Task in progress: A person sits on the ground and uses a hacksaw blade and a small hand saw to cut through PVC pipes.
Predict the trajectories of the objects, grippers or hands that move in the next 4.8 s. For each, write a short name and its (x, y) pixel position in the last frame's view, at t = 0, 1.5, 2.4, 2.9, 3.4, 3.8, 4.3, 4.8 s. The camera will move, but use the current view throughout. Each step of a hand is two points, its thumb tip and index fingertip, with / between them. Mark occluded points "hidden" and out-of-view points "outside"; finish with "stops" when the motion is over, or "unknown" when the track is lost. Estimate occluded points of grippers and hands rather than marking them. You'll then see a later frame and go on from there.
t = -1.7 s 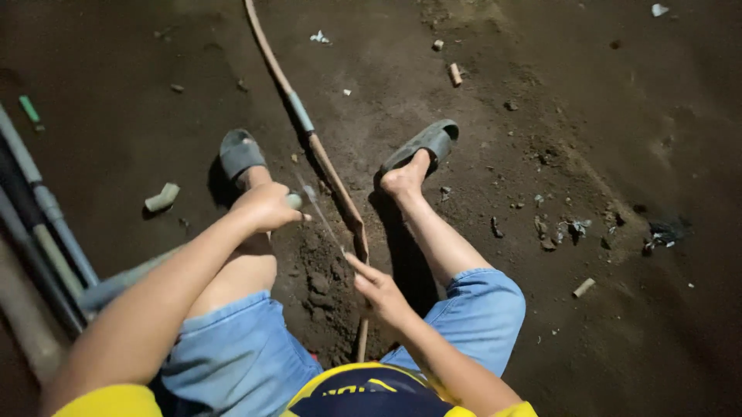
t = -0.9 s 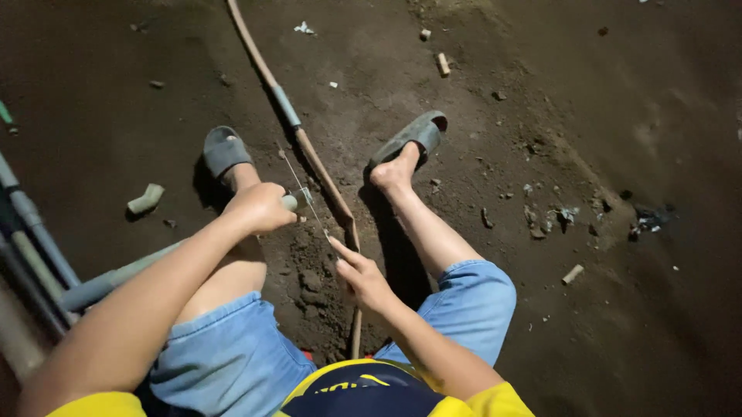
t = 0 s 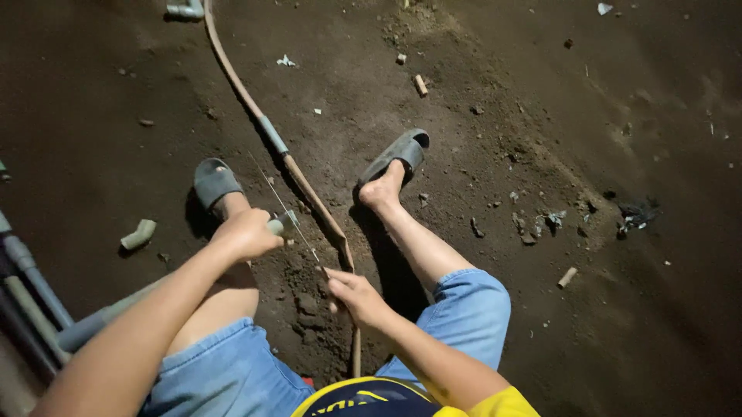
small hand saw: (301, 235) (305, 248) (307, 257) (303, 246) (308, 253) (306, 250) (311, 253) (303, 236)
left hand: (277, 237)/(265, 237) (280, 244)/(264, 237) (280, 246)/(264, 237) (280, 257)/(273, 258) (287, 247)/(266, 238) (281, 245)/(262, 235) (286, 244)/(265, 233) (285, 253)/(270, 241)
right hand: (331, 283)/(321, 268) (333, 311)/(329, 314) (335, 325)/(334, 327) (326, 309)/(323, 313) (331, 316)/(335, 322) (331, 315)/(335, 320) (335, 317)/(332, 321) (329, 304)/(327, 310)

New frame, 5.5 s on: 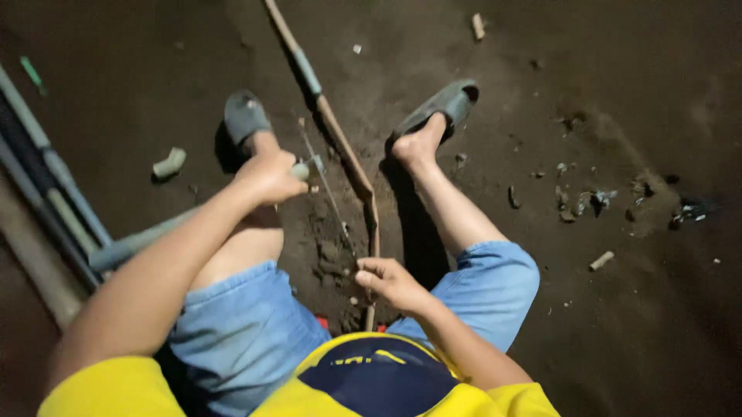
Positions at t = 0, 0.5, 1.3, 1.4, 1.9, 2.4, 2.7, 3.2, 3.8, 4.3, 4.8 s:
small hand saw: (335, 210) (335, 210) (334, 205) (331, 197) (333, 197) (328, 196) (323, 179) (333, 188) (336, 210) (333, 185) (334, 210)
left hand: (307, 194)/(284, 176) (304, 191)/(287, 184) (303, 190)/(286, 178) (302, 189)/(287, 176) (302, 198)/(292, 182) (302, 190)/(282, 177) (312, 195)/(292, 184) (320, 202)/(298, 187) (307, 189)/(288, 176) (321, 201)/(298, 184) (304, 187)/(280, 168)
right hand: (359, 276)/(356, 283) (354, 270)/(343, 266) (350, 261)/(342, 262) (345, 258)/(335, 256) (354, 259)/(343, 261) (351, 272)/(342, 268) (345, 235)/(337, 219) (348, 239)/(336, 232) (350, 258)/(345, 234) (351, 246)/(346, 223) (354, 267)/(348, 244)

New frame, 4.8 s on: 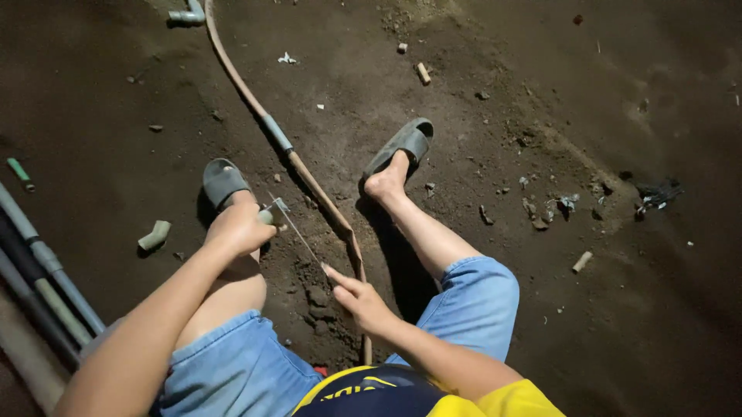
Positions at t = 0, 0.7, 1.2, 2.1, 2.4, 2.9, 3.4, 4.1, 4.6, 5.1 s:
gray PVC pipe with coupling: (174, 276) (181, 274) (181, 261) (185, 259) (186, 260) (185, 261) (163, 283) (157, 292) (172, 278) (183, 280)
small hand saw: (308, 247) (310, 237) (305, 220) (335, 218) (334, 216) (329, 220) (313, 235) (321, 246) (326, 241) (317, 223)
left hand: (276, 231)/(251, 217) (282, 232)/(266, 225) (291, 225)/(268, 212) (284, 218)/(269, 209) (283, 217)/(271, 212) (277, 213)/(264, 206) (271, 218)/(255, 204) (263, 224)/(248, 217) (275, 228)/(266, 220) (286, 229)/(276, 227)
right hand: (336, 298)/(328, 276) (333, 285)/(324, 266) (336, 264)/(326, 244) (362, 266)/(347, 253) (364, 267)/(347, 256) (359, 269)/(341, 263) (352, 281)/(338, 262) (355, 284)/(344, 267) (350, 290)/(344, 269) (348, 278)/(344, 257)

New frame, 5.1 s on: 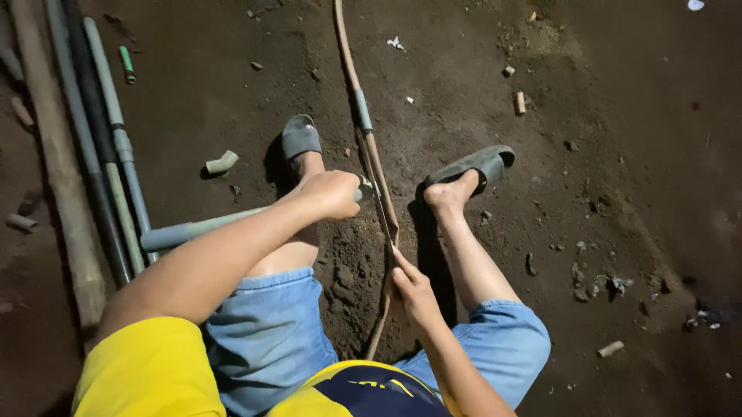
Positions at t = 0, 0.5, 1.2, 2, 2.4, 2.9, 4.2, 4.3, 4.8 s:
gray PVC pipe with coupling: (249, 213) (248, 210) (253, 212) (258, 214) (255, 211) (250, 209) (264, 210) stops
small hand saw: (381, 212) (383, 230) (379, 214) (385, 221) (384, 222) (387, 237) (401, 227) (408, 228) (408, 237)
left hand: (355, 206)/(345, 200) (343, 199)/(339, 198) (347, 208)/(340, 206) (352, 210)/(343, 205) (351, 209)/(344, 202) (351, 207)/(341, 202) (361, 226)/(358, 214) (361, 215)/(354, 201) (368, 219)/(353, 207)
right hand: (391, 275)/(391, 254) (393, 281)/(388, 261) (391, 274)/(387, 252) (397, 279)/(392, 258) (396, 281)/(390, 261) (397, 286)/(391, 265) (405, 265)/(389, 259) (411, 272)/(395, 267) (404, 282)/(394, 272)

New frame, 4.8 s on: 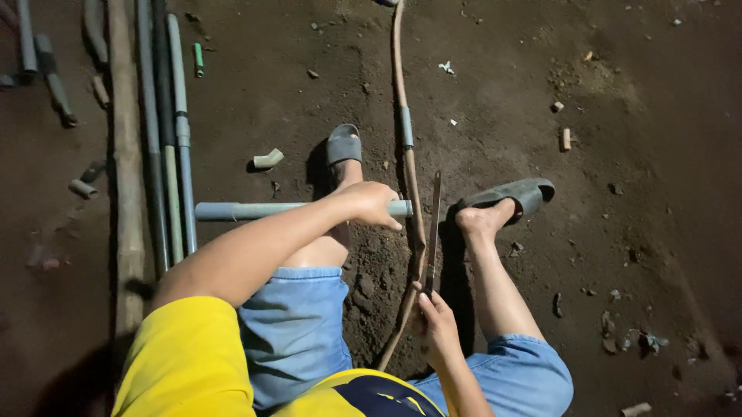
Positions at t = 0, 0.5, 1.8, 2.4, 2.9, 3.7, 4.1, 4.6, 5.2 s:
gray PVC pipe with coupling: (299, 208) (301, 208) (289, 206) (282, 210) (283, 204) stops
small hand saw: (432, 253) (432, 242) (413, 230) (409, 235) (405, 230) (404, 225) (407, 236) stops
left hand: (396, 229)/(383, 216) (405, 232)/(388, 221) (389, 213)/(381, 205) (381, 203)/(376, 194) (378, 214)/(372, 205) (380, 221)/(367, 213) (383, 225)/(371, 217) (386, 217)/(374, 210) (382, 219)/(371, 211)
right hand: (423, 297)/(414, 285) (428, 292)/(423, 276) (420, 288)/(416, 263) (416, 297)/(414, 272) (412, 289)/(410, 265) (408, 288)/(409, 263) (412, 288)/(405, 273) (413, 290)/(402, 275) (410, 292)/(400, 277)

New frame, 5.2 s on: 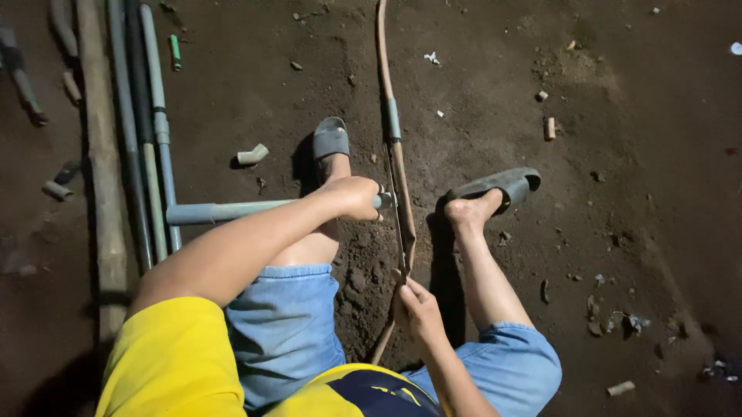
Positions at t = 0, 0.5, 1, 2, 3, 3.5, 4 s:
small hand saw: (400, 237) (399, 239) (402, 243) (399, 232) (395, 253) (394, 240) (394, 247)
right hand: (402, 289)/(392, 274) (403, 291)/(394, 277) (407, 301)/(399, 289) (403, 280)/(394, 268) (402, 301)/(391, 290) (397, 287)/(387, 274) (396, 290)/(385, 276)

